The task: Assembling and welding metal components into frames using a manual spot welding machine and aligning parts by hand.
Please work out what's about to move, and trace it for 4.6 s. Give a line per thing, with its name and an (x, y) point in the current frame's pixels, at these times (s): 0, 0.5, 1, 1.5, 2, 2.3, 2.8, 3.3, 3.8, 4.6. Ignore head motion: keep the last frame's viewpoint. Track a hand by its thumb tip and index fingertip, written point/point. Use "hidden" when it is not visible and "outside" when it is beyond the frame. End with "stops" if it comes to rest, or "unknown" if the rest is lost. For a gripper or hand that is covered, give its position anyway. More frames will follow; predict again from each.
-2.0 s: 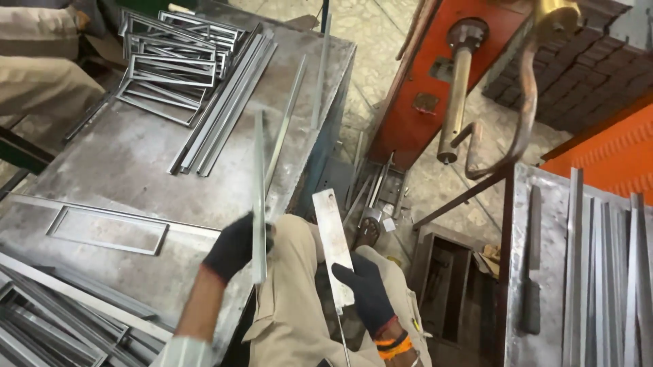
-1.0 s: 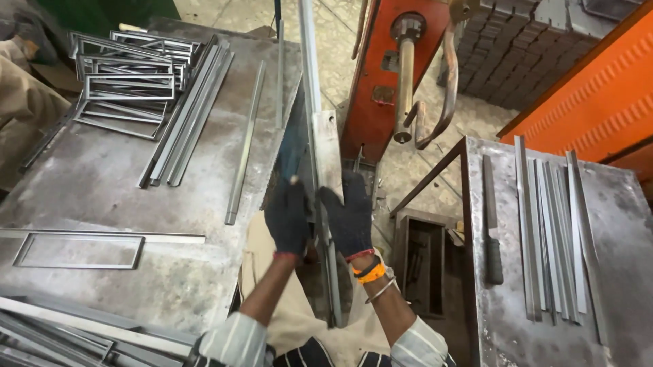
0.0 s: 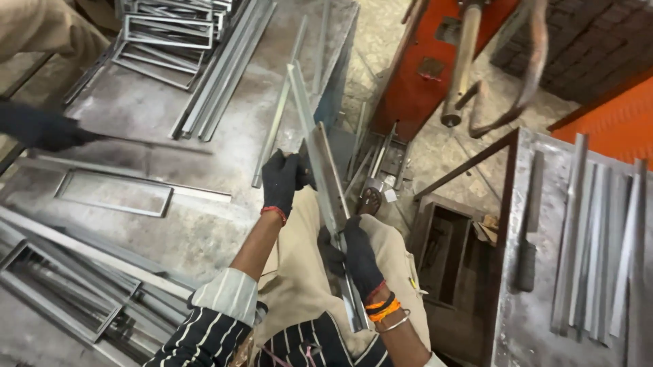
flat metal gauge plate with thin rod: (331, 178) (331, 190) (336, 187) (337, 181) (352, 174) (377, 175) hidden hidden hidden hidden
long steel angle strip: (326, 199) (332, 213) (339, 221) (336, 210) (340, 193) (361, 196) (432, 209) (456, 179) (463, 172) (484, 114)
rectangular steel frame with long rail: hidden (144, 175) (143, 183) (160, 109) (305, 147) (343, 170) (445, 189) (484, 147) (496, 132) (503, 69)
left hand: (295, 152)/(300, 163) (187, 173)/(176, 154) (173, 189)/(180, 175) (166, 93)/(177, 72) (288, 87)/(268, 58) (326, 107)/(323, 85) (407, 205)/(406, 152) (438, 164)/(433, 113) (450, 148)/(455, 146) (464, 75)/(462, 80)
right hand: (355, 215)/(324, 238) (355, 221)/(333, 248) (357, 222)/(331, 245) (356, 221)/(338, 243) (364, 234)/(349, 247) (384, 234)/(360, 245) (436, 267)/(414, 262) (479, 222)/(439, 239) (483, 212)/(446, 227) (517, 125)/(486, 149)

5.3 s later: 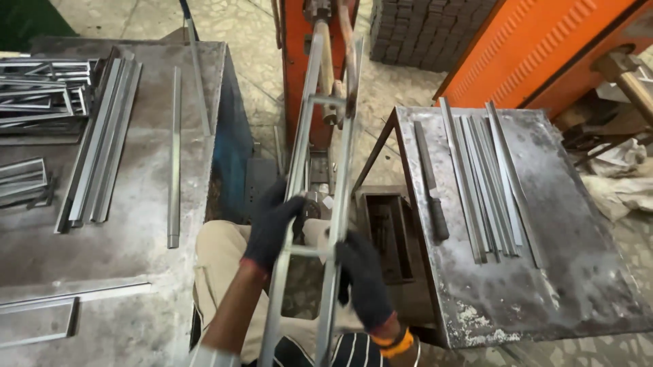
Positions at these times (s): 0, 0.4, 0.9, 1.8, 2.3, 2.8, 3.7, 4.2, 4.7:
flat metal gauge plate with thin rod: hidden hidden (320, 179) (208, 281) (235, 233) (246, 204) (251, 217) (231, 208) (234, 148)
long steel angle strip: (340, 204) (343, 208) (310, 188) outside hidden hidden hidden hidden hidden
rectangular steel frame with long rail: (318, 175) (319, 192) (277, 173) outside stops
long steel angle strip: (175, 158) (175, 158) (175, 158) (175, 158) (175, 158) (158, 136) (147, 171) (167, 167) (213, 154)
left hand: (302, 192)/(306, 179) (301, 213)/(304, 204) (275, 195)/(275, 178) outside (117, 251)/(103, 244) (192, 216)/(174, 214) (179, 226)/(186, 227) (195, 190)/(199, 186) (244, 223)/(254, 222)
right hand: (342, 248)/(332, 238) (341, 268)/(340, 250) (301, 214)/(316, 234) (225, 289)/(244, 303) (246, 250)/(241, 244) (248, 225)/(245, 215) (256, 239)/(251, 226) (231, 223)/(232, 218) (232, 177)/(241, 158)

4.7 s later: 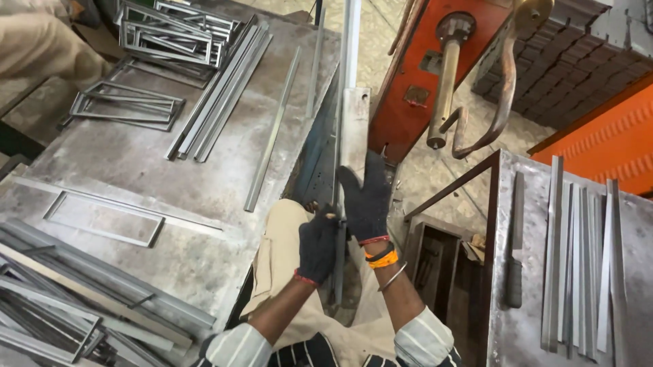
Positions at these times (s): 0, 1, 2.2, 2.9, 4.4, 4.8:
flat metal gauge plate with thin rod: (354, 143) (292, 199) (354, 185) (403, 189) hidden hidden
rectangular steel frame with long rail: (104, 218) (112, 212) (273, 130) (373, 183) (461, 143) (466, 127)
long steel angle strip: (346, 143) (294, 219) (345, 202) (391, 217) (457, 182) (467, 163)
left hand: (329, 212)/(336, 215) (212, 194)/(181, 191) (258, 78)/(259, 78) (361, 124)/(364, 125) (432, 157)/(432, 135) (422, 148)/(424, 147)
right hand: (343, 168)/(356, 153) (317, 228)/(299, 255) (360, 240)/(346, 255) (398, 252)/(378, 251) (465, 216)/(435, 223) (464, 197)/(432, 206)

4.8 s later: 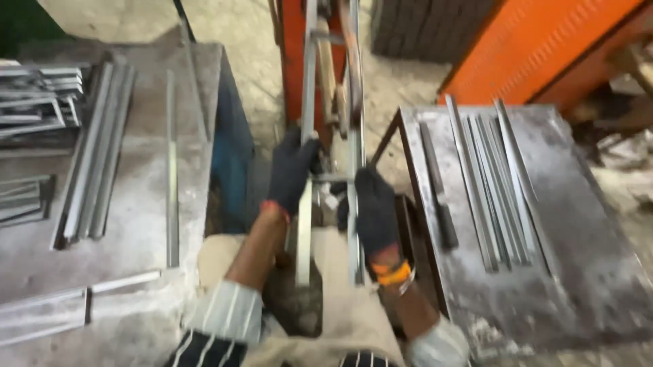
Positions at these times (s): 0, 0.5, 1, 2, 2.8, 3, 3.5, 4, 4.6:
flat metal gauge plate with thin rod: hidden hidden hidden (313, 181) (200, 316) (225, 286) (264, 220) (273, 238) (265, 241)
rectangular steel frame with long rail: (331, 107) (333, 82) (325, 155) (278, 181) outside outside hidden hidden hidden
long steel angle strip: (355, 138) (356, 110) (349, 185) (305, 202) outside outside hidden hidden hidden
long steel angle strip: (171, 168) (171, 168) (171, 168) (171, 168) (171, 168) (171, 168) (171, 168) (173, 157) (166, 186)
left hand: (309, 138)/(312, 136) (318, 108)/(317, 111) (308, 189)/(308, 167) (274, 223)/(267, 200) outside outside (163, 245)/(151, 240) (178, 228)/(166, 218) (185, 244)/(184, 244)
right hand: (359, 174)/(336, 193) (364, 138)/(351, 143) (361, 227)/(347, 223) (304, 225)/(309, 238) (218, 323)/(233, 337) (238, 298)/(244, 312) (264, 240)/(260, 230) (273, 256)/(270, 251) (267, 260)/(263, 256)

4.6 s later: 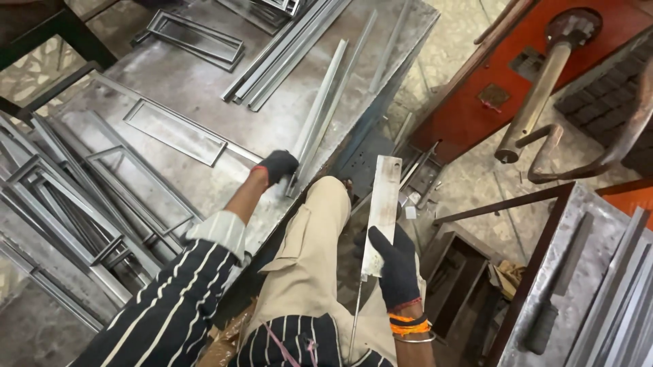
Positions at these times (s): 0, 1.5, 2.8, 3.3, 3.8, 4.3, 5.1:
flat metal gauge plate with thin rod: (382, 215) (383, 149) (375, 187) (395, 192) (395, 186) (441, 204) hidden
long steel angle strip: (317, 110) (371, 158) (370, 206) (392, 218) (391, 209) (440, 230) (536, 230)
rectangular steel frame with long rail: (175, 133) (175, 133) (195, 154) (226, 127) (341, 117) (417, 186) (563, 195)
left hand: (293, 164)/(290, 164) (376, 125)/(382, 135) (226, 150)/(229, 146) (238, 118)/(245, 111) (343, 68)/(344, 42) (410, 130)/(413, 134) (492, 180)/(509, 161)
right hand: (374, 232)/(369, 225) (375, 169)/(390, 158) (385, 225)/(351, 238) (404, 235)/(381, 253) (395, 237)/(377, 246) (427, 251)/(400, 262) (532, 271)/(479, 275)

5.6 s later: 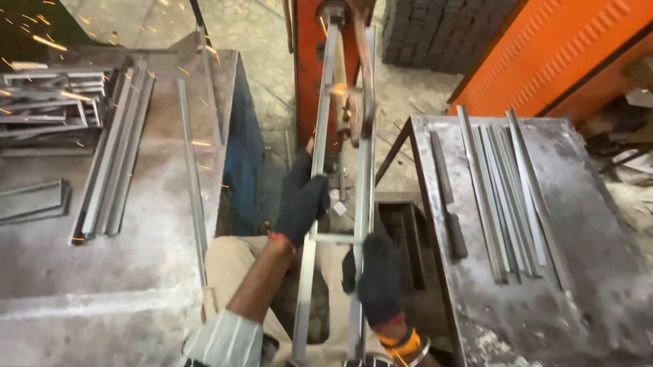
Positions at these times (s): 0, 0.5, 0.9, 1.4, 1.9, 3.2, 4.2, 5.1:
flat metal gauge plate with thin rod: hidden hidden hidden hidden hidden (185, 324) (212, 254) (264, 225)
long steel angle strip: (363, 194) (363, 151) (361, 105) (361, 137) (347, 218) (127, 306) hidden hidden
rectangular steel frame with long rail: (342, 163) (340, 125) (340, 67) (338, 104) (325, 185) (78, 317) hidden hidden
left hand: (321, 176)/(313, 135) (324, 134)/(326, 112) (331, 73)/(332, 63) (325, 109)/(329, 100) (306, 193)/(306, 159) (76, 332)/(51, 317) (104, 277)/(94, 270) (221, 242)/(207, 236)
right hand: (373, 231)/(351, 257) (373, 180)/(355, 196) (378, 114)/(365, 139) (373, 159)/(361, 180) (347, 262)/(336, 249) (226, 350)/(223, 345) (229, 279)/(220, 275) (270, 259)/(264, 246)

